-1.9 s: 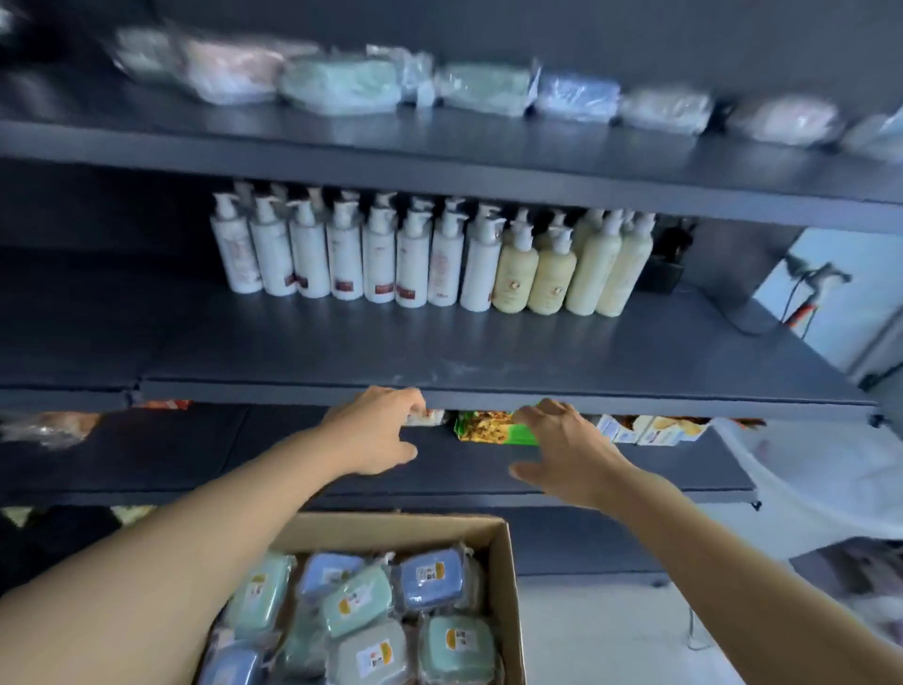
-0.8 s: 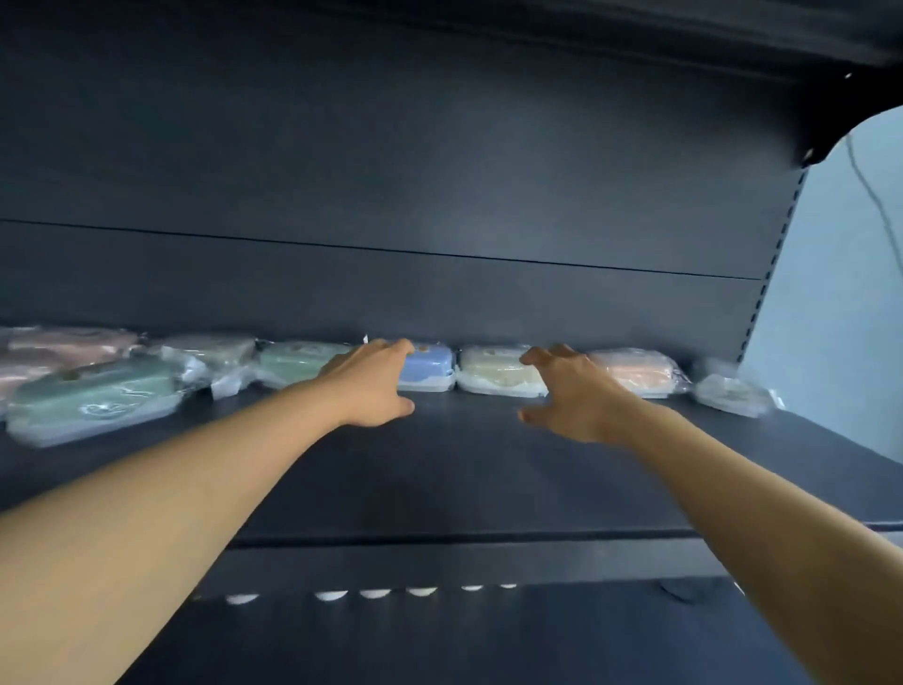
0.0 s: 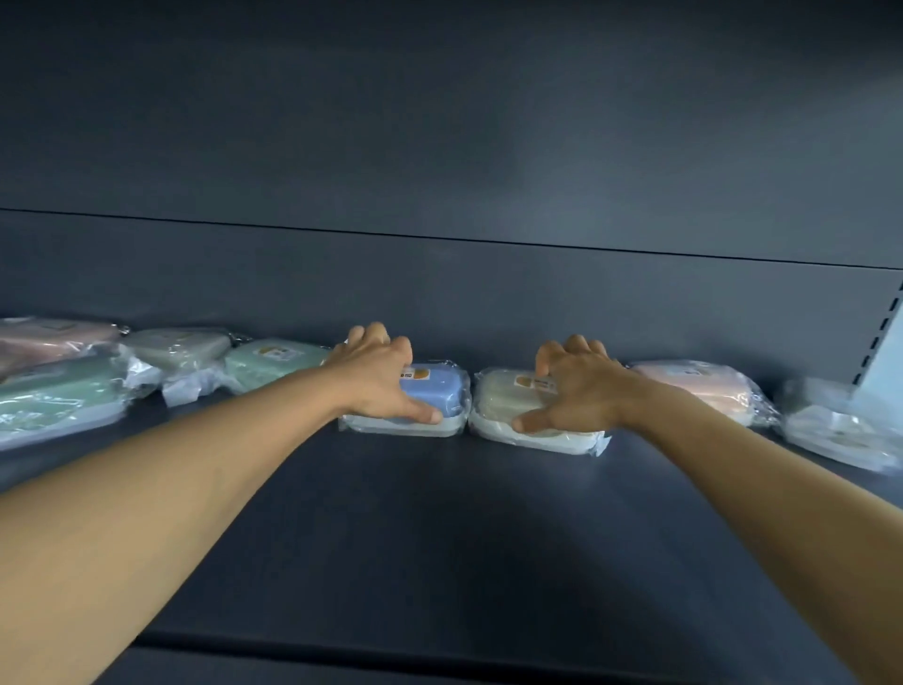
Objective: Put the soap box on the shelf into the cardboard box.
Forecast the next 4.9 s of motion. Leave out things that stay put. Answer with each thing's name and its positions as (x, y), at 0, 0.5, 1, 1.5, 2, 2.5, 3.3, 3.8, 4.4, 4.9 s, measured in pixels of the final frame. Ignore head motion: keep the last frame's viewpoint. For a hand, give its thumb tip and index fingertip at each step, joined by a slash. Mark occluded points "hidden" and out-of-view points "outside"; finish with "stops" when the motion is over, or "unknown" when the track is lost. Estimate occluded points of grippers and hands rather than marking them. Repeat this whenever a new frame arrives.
blue soap box: (412, 398) (387, 442) outside outside outside outside hidden hidden hidden hidden
grey soap box: (536, 410) (534, 452) outside outside outside outside hidden hidden hidden hidden
green soap box: (275, 364) (275, 364) (275, 364) (275, 364) (275, 364) (275, 364) (275, 364) (275, 364) (275, 364) (333, 374)
left hand: (440, 413)/(409, 364) (405, 489)/(375, 406) outside unknown
right hand: (511, 424)/(533, 369) (503, 508)/(528, 405) outside/(232, 666) unknown

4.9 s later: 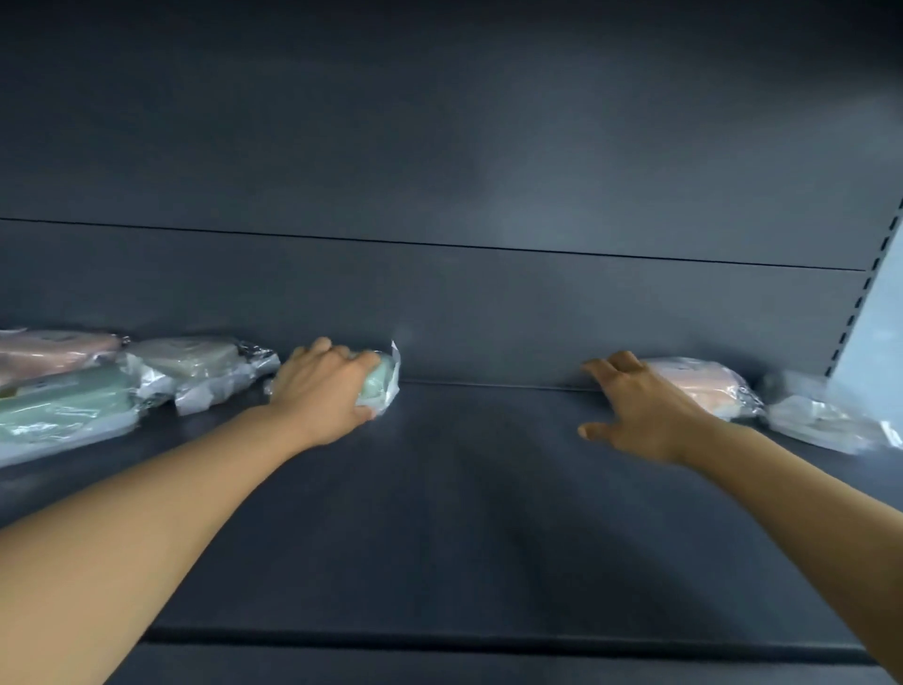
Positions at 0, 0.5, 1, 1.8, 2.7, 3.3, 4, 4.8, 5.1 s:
green soap box: (346, 379) (406, 391) (417, 394) (239, 477) outside outside outside hidden hidden
pink soap box: (698, 387) (683, 389) (591, 401) (425, 483) outside outside outside outside hidden
left hand: (380, 402)/(378, 354) (436, 424)/(425, 355) (449, 430)/(435, 357) (253, 525)/(235, 415) outside outside outside outside outside
right hand: (572, 430)/(581, 369) (592, 437)/(615, 372) (575, 417)/(590, 368) (389, 542)/(434, 416) outside outside outside outside outside

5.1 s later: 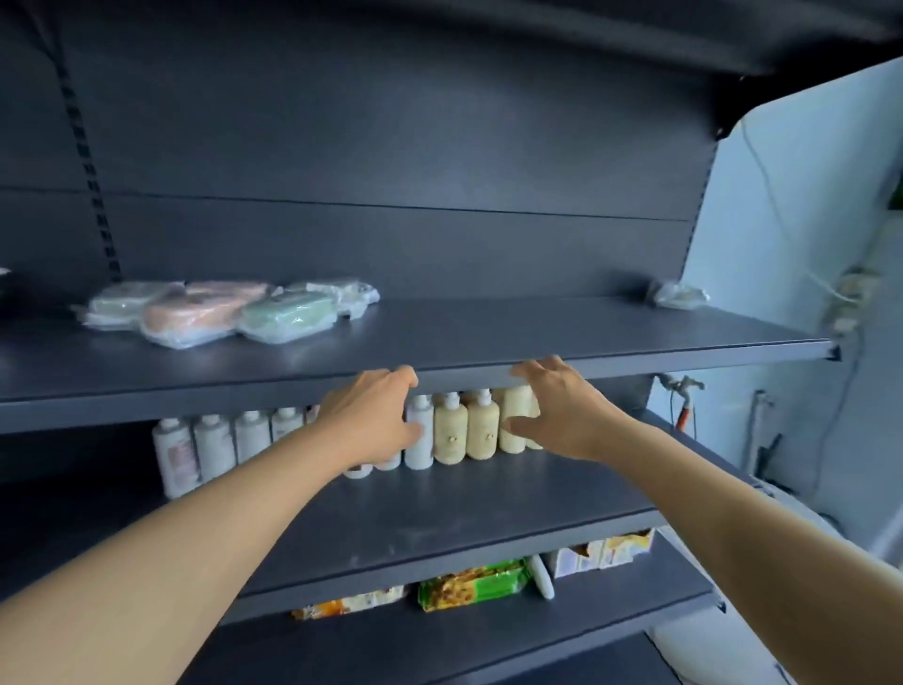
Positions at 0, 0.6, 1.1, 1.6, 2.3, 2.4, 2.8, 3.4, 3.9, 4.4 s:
grey soap box: (679, 294) (679, 294) (680, 291) (636, 304) (558, 297) (535, 291) (466, 288) (425, 299) (468, 307) (449, 350)
green soap box: (289, 316) (289, 316) (289, 316) (289, 316) (289, 316) (289, 316) (289, 316) (332, 317) (410, 337) (359, 450)
left hand: (419, 415)/(416, 377) (626, 305)/(610, 283) (641, 296)/(627, 278) (596, 295)/(580, 275) (523, 305)/(500, 283) (498, 307)/(473, 284) (378, 298)/(349, 266) (368, 319)/(311, 289) (438, 337)/(379, 321) (414, 438)/(320, 423)
right hand: (501, 419)/(510, 372) (678, 315)/(683, 283) (701, 297)/(699, 285) (622, 282)/(618, 285) (583, 310)/(562, 278) (561, 303)/(539, 271) (485, 299)/(463, 261) (440, 310)/(418, 272) (497, 324)/(465, 281) (502, 381)/(445, 313)

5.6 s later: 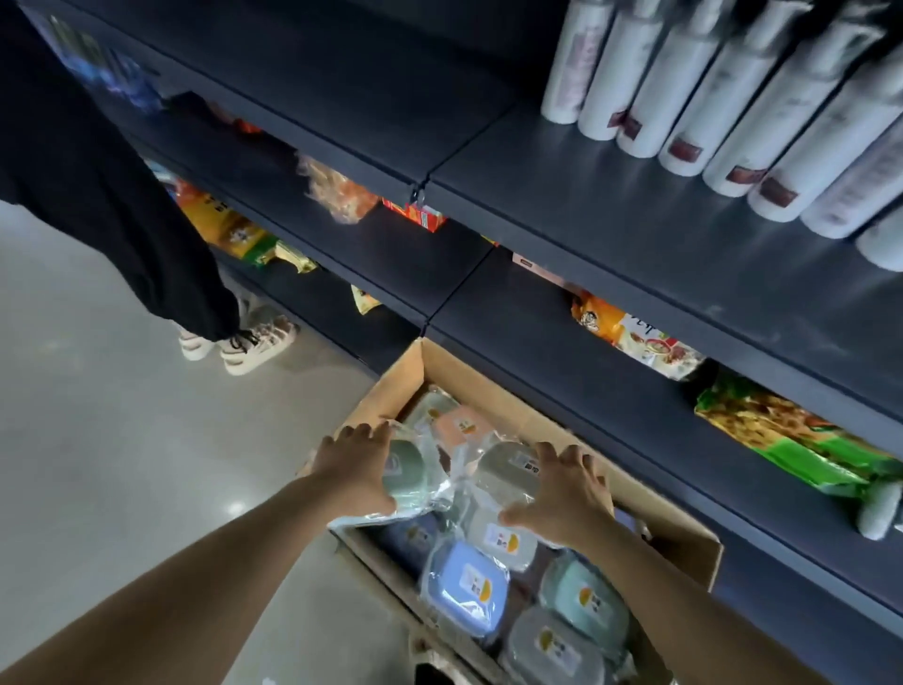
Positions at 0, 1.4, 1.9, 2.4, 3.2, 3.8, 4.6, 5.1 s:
grey soap box: (511, 477) hidden hidden hidden hidden hidden (520, 523) (520, 523)
green soap box: (395, 476) hidden hidden hidden hidden hidden (438, 474) (438, 474)
pink soap box: outside outside outside outside outside outside (576, 473) (556, 483)
grey soap box: outside outside outside outside outside outside (706, 573) (609, 541)
left hand: (394, 499)/(388, 425) (599, 90)/(651, 6) outside outside outside outside (571, 505)/(608, 444) (555, 503)/(579, 457)
right hand: (494, 512)/(534, 445) (709, 59)/outside outside outside outside unknown

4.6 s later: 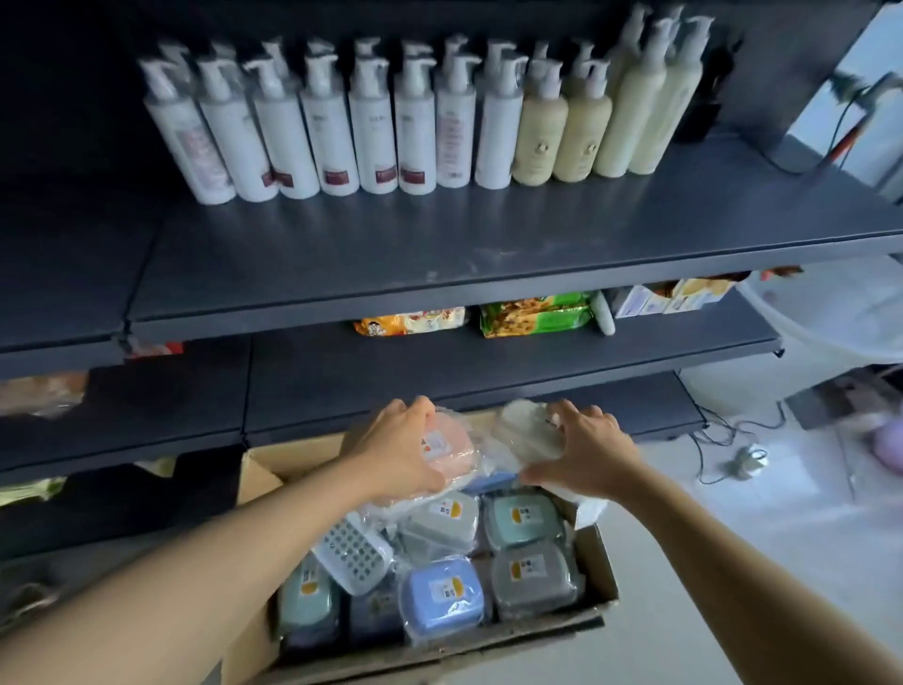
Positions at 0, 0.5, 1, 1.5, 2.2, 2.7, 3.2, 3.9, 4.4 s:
grey soap box: (539, 441) (499, 473) stops
grey soap box: outside outside outside outside outside outside outside outside (184, 103)
pink soap box: outside outside outside outside outside outside outside outside (523, 75)
left hand: (443, 477)/(436, 416) (447, 480)/(438, 435) (369, 410)/(366, 359) (210, 161)/(197, 56) outside outside outside outside (225, 150)/(203, 24)
right hand: (514, 473)/(542, 406) (496, 484)/(524, 435) (461, 393)/(479, 338) (362, 147)/(386, 35) outside outside outside outside (436, 68)/outside

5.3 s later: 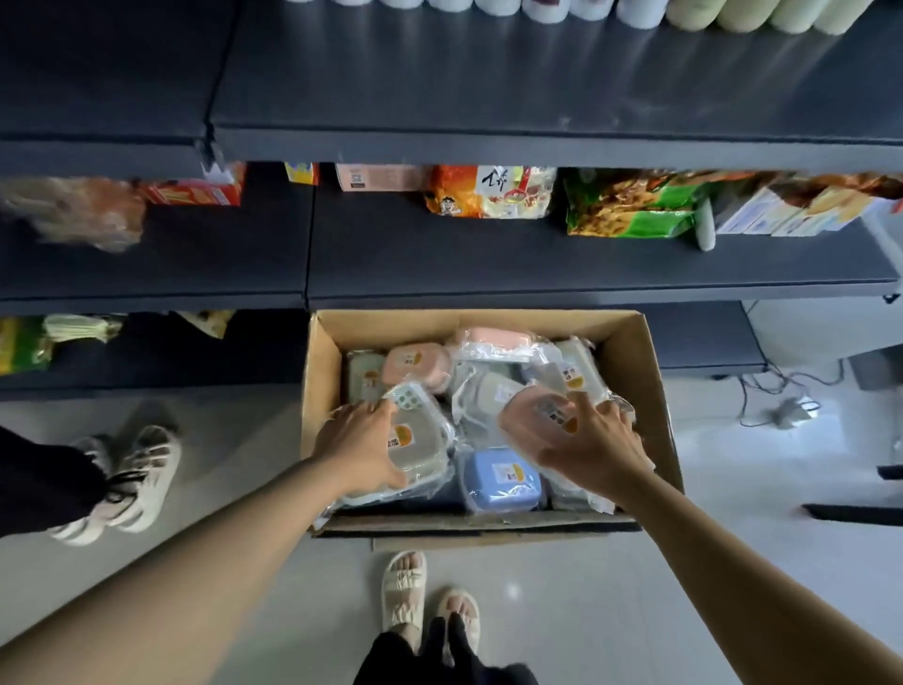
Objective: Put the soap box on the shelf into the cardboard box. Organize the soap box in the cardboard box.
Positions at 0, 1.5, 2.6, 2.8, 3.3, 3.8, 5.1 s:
green soap box: hidden (370, 418) (369, 431) (372, 439) (361, 438) stops
pink soap box: (416, 366) (416, 366) (416, 366) (416, 366) (416, 366) (416, 366) (519, 397)
green soap box: (406, 395) (441, 401) (411, 369) (419, 393) (485, 373) (535, 365) (588, 370)
grey soap box: (398, 449) (422, 486) stops
pink soap box: (553, 431) (537, 461) stops
left hand: (407, 477)/(395, 408) (436, 413)/(429, 376) (383, 450)/(343, 410) (381, 454)/(349, 420) (429, 397)/(413, 359) (484, 425)/(478, 393) (506, 433)/(516, 367)
right hand: (536, 452)/(560, 399) (502, 404)/(511, 372) (436, 381)/(451, 341) (447, 399)/(452, 371) (528, 371)/(513, 351) (544, 366)/(543, 358) (569, 371)/(613, 358)

